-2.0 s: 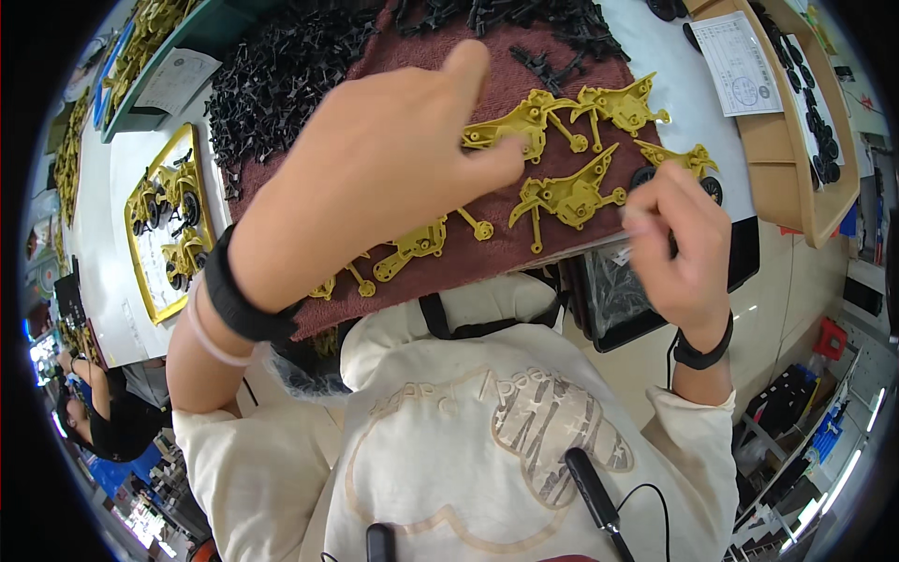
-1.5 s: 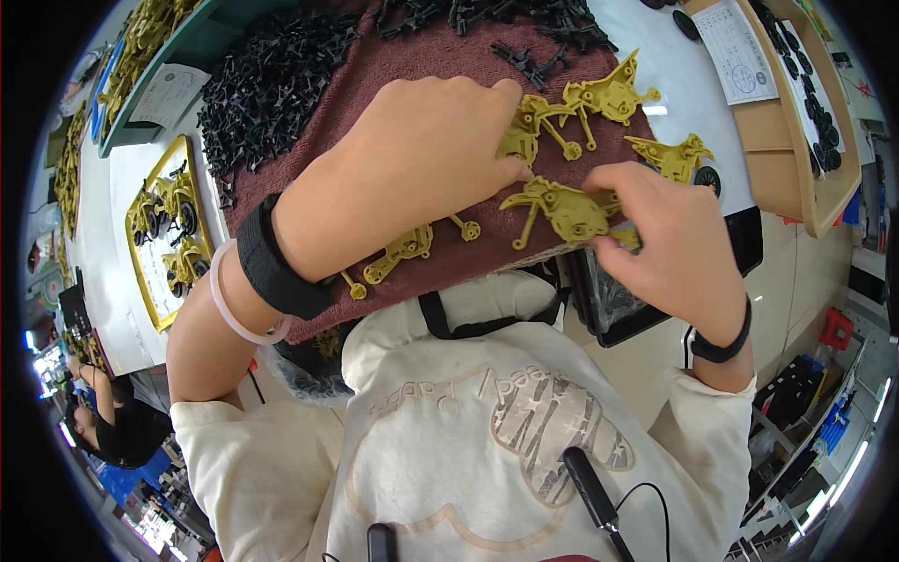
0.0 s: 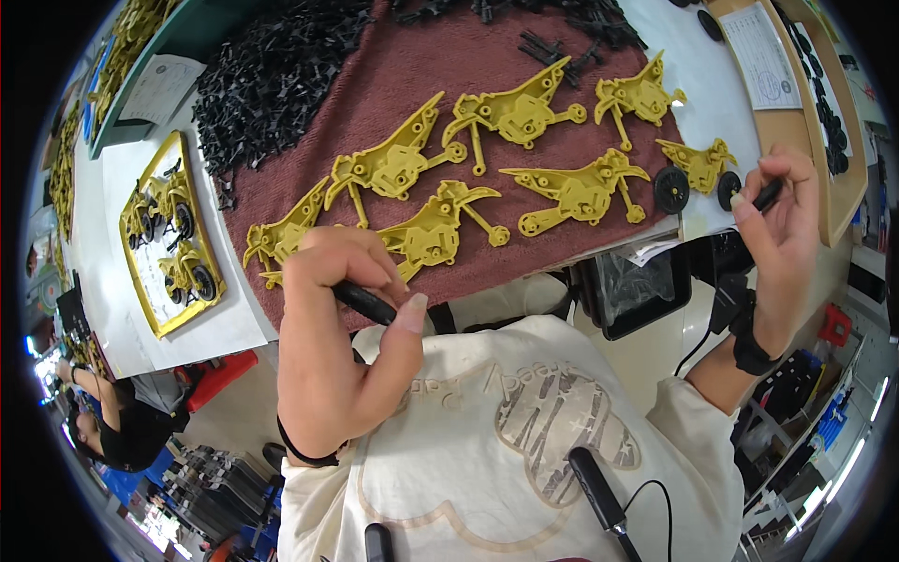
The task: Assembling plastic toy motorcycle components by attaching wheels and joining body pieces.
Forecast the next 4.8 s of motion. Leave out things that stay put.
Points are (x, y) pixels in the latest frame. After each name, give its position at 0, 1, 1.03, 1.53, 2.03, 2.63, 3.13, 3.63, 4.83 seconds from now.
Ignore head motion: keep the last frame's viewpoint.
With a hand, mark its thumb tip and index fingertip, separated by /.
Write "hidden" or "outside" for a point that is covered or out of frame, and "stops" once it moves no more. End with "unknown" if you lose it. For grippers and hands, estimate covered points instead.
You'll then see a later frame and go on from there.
black spoked toy wheel: (365, 302) (484, 266) (480, 266) (535, 228) stops
black spoked toy wheel: (767, 194) (642, 216) (640, 216) (637, 214) stops
left hand: (411, 306)/(384, 273) (504, 292)/(479, 207) (501, 292)/(479, 206) (545, 267)/(555, 208) (479, 271)/(481, 221) (406, 168)/(429, 92) unknown
right hand: (737, 204)/(758, 160) (612, 247)/(642, 204) (612, 247)/(641, 205) (625, 248)/(638, 206) (621, 243)/(632, 208) (762, 123)/(770, 79) (654, 31)/outside (656, 36)/outside (654, 28)/outside

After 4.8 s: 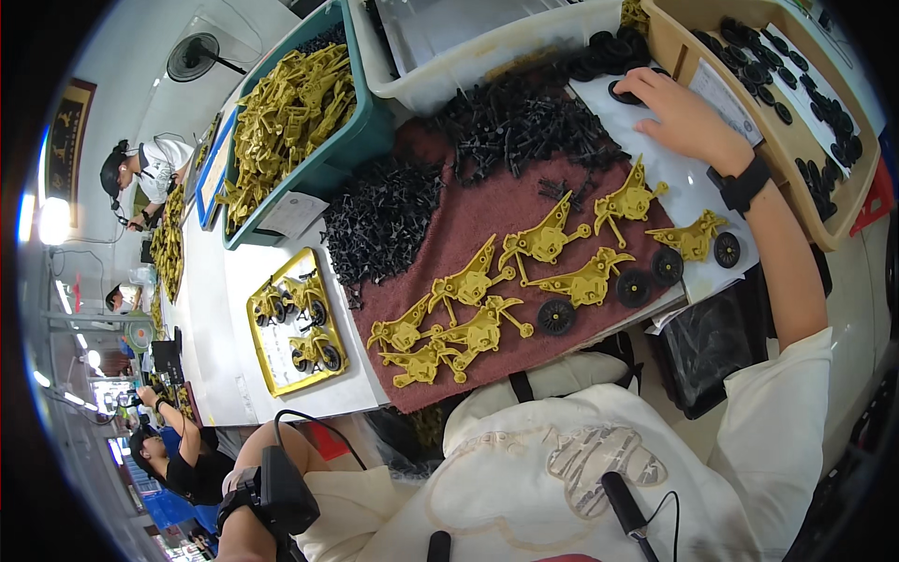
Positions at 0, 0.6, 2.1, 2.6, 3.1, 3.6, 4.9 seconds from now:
black spoked toy wheel: hidden hidden (434, 374) (427, 368) (463, 359) (457, 365) (457, 365)
black spoked toy wheel: (627, 91) (635, 97) (525, 336) (530, 329) (527, 329) (524, 338) (524, 338)
left hand: outside (107, 471)/(121, 458) (445, 388)/(434, 357) (441, 377)/(418, 349) (480, 373)/(458, 342) (420, 385)/(406, 352) (592, 68)/(588, 53)
right hand: (643, 126)/(623, 92) (640, 111)/(620, 80) (552, 358)/(525, 322) (551, 346)/(532, 316) (553, 347)/(532, 315) (609, 302)/(595, 262) (685, 156)/(675, 141)

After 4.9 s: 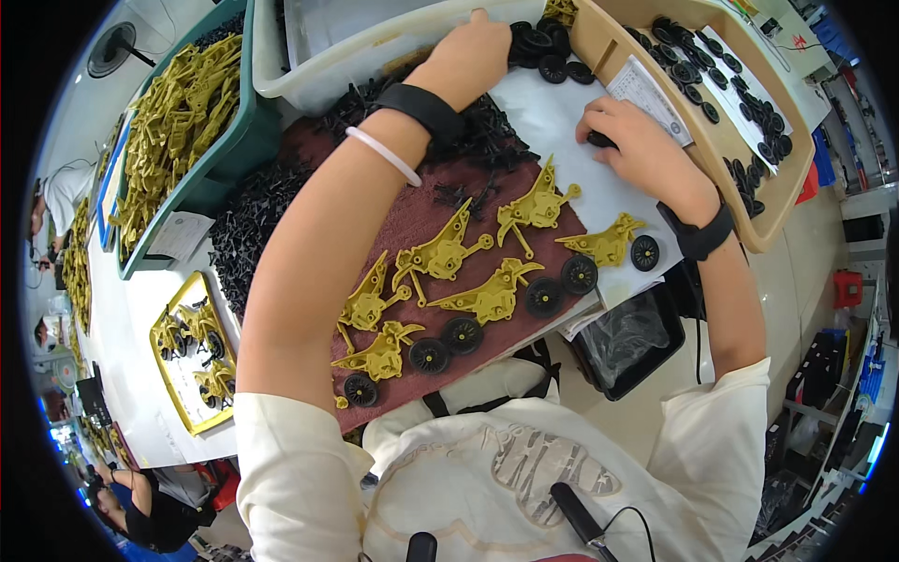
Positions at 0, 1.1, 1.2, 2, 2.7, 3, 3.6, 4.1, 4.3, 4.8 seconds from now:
yellow motorcycle body half with sockets: (365, 305) (365, 305) (365, 305) (365, 305) (365, 305) (365, 305) (365, 305) (382, 302) (386, 295) (344, 299)
black spoked toy wheel: hidden hidden hidden (271, 473) (289, 459) (298, 421) (305, 423) (295, 423) stops
black spoked toy wheel: (601, 138) (623, 208) (612, 216) (340, 410) (348, 399) stops
left hand: (505, 59)/(502, 43) (534, 74)/(545, 58) (530, 80)/(546, 59) (275, 491)/(251, 459) (299, 466)/(265, 447) (318, 430)/(289, 418) (320, 435)/(293, 419) (330, 426)/(306, 412) (331, 427)/(311, 409) (284, 249)/(276, 232)
right hand: (600, 153)/(591, 138) (631, 224)/(627, 177) (626, 235)/(619, 186) (373, 409)/(337, 391) (379, 403)/(349, 385) (379, 403)/(351, 386) (395, 361)/(347, 347) (409, 281)/(366, 285) (418, 279)/(373, 277) (376, 259)/(352, 252)

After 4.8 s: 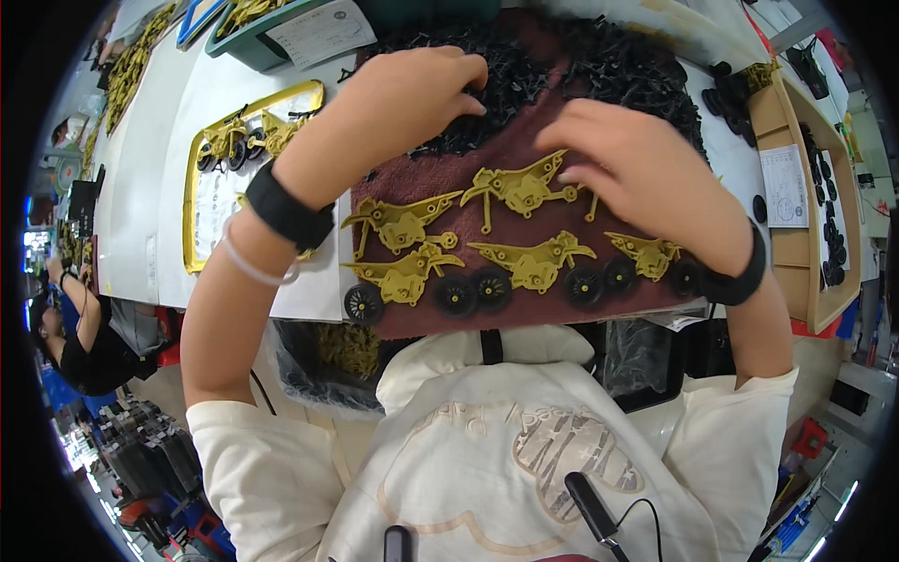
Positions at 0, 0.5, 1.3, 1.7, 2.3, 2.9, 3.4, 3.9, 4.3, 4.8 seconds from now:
yellow motorcycle body half with sockets: (521, 188) (520, 192) (520, 192) (520, 192) (520, 192) (520, 192) (520, 192) (520, 192) (527, 176) (576, 299)
small black toy kickstand: hidden hidden (474, 323) (498, 340) (529, 306) (544, 303) (536, 304) (527, 304) (518, 305) (518, 305)
black toy handlebar: hidden hidden (667, 86) (598, 283) (579, 305) (575, 220) (545, 237) stops
left hand: (467, 106)/(466, 86) (471, 102)/(472, 83) (456, 324)/(471, 306) (499, 347)/(499, 338) (525, 317)/(506, 325) (529, 311)/(514, 330) (524, 322)/(521, 320) (540, 331)/(523, 326) (482, 350)/(480, 334) (482, 286)/(526, 230)
right hand: (580, 169)/(563, 148) (640, 113)/(634, 93) (681, 104)/(669, 83) (599, 287)/(596, 270) (600, 303)/(579, 290) (566, 245)/(570, 215) (541, 251)/(551, 226) (544, 238)/(558, 204) (550, 178)/(540, 152) (610, 355)/(607, 299)

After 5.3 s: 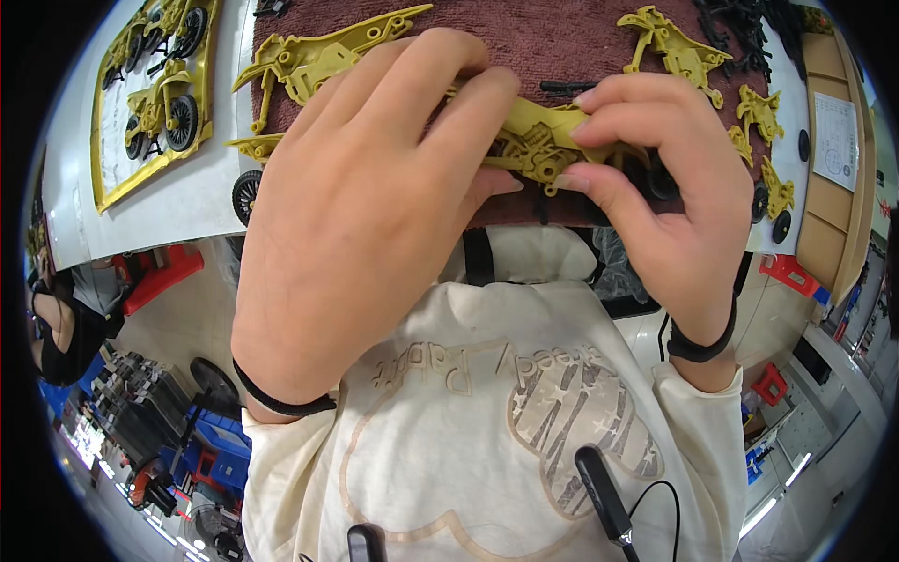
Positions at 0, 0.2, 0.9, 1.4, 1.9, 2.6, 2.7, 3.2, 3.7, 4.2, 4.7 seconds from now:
yellow motorcycle body half with sockets: (538, 143) (542, 144) (543, 184) (574, 196) (601, 247) (598, 210) (584, 212) (592, 208) (694, 130) (714, 253) (702, 229)
yellow motorcycle body half with axle pegs: hidden hidden (543, 157) (563, 168) (571, 212) (570, 181) (562, 166) (570, 180) (646, 106) (692, 215) (687, 191)
black spoked toy wheel: hidden hidden hidden (409, 221) hidden hidden hidden hidden (557, 43) (747, 210) (691, 173)
small black toy kickstand: (541, 209) (541, 209) hidden hidden hidden hidden hidden hidden (566, 194) (539, 232) (508, 222)
black toy handlebar: (569, 89) (569, 89) (626, 141) (693, 180) (728, 240) (725, 209) (721, 223) (719, 255) (732, 148) hidden hidden
left hand: (478, 175)/(511, 86) (479, 176)/(500, 89) (480, 214)/(484, 120) (556, 252)/(503, 128) (573, 309)/(515, 151) (589, 360)/(516, 132) (567, 259)/(528, 101) (551, 289)/(499, 121) (578, 264)/(529, 105) (563, 253)/(548, 180) (524, 235)/(519, 173)
right hand: (590, 172)/(595, 131) (597, 161)/(621, 121) (580, 211)/(718, 125) (616, 239)/(680, 117) (634, 289)/(700, 184) (640, 269)/(676, 137) (632, 274)/(686, 141) (593, 297)/(665, 171) (709, 200)/(665, 73) (585, 270)/(616, 155) (556, 248)/(597, 159)

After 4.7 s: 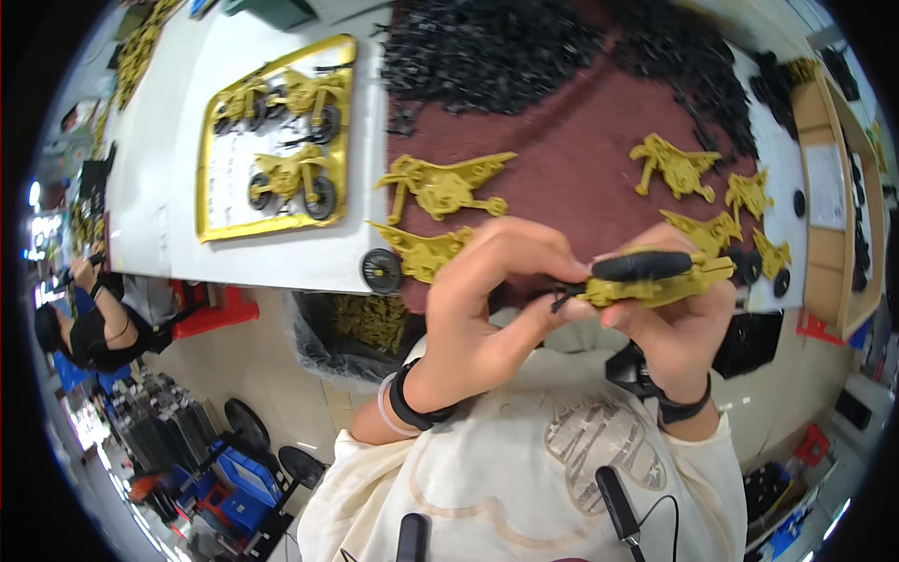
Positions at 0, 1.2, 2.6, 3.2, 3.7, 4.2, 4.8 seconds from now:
yellow motorcycle body half with axle pegs: (709, 233) (706, 234) (644, 233) stops
yellow motorcycle body half with sockets: (653, 289) (249, 161) hidden (238, 161) stops
yellow motorcycle body half with axle pegs: (652, 273) (249, 164) hidden (238, 164) stops
black spoked toy wheel: (737, 267) (733, 265) (681, 259) stops
black spoked toy wheel: (642, 266) hidden hidden (223, 184) stops
small black toy kickstand: (565, 294) hidden hidden (233, 186) (233, 186) (233, 186) hidden
small black toy kickstand: hidden hidden hidden (480, 221) (518, 273) (546, 313) (589, 281)
black toy handlebar: hidden hidden hidden (732, 139) (706, 241) (669, 271) (693, 284)
left hand: (572, 304)/(570, 268) (241, 180)/(242, 129) (458, 43)/(473, 28) (475, 226)/(476, 205) (510, 292)/(522, 276) (542, 317)/(539, 295) (587, 297)/(571, 300)
right hand: (590, 311)/(613, 259) (694, 261)/(702, 202) (712, 161)/(714, 143) (734, 148)/(746, 135) (715, 244)/(722, 228) (658, 277)/(662, 259) (683, 287)/(688, 266)

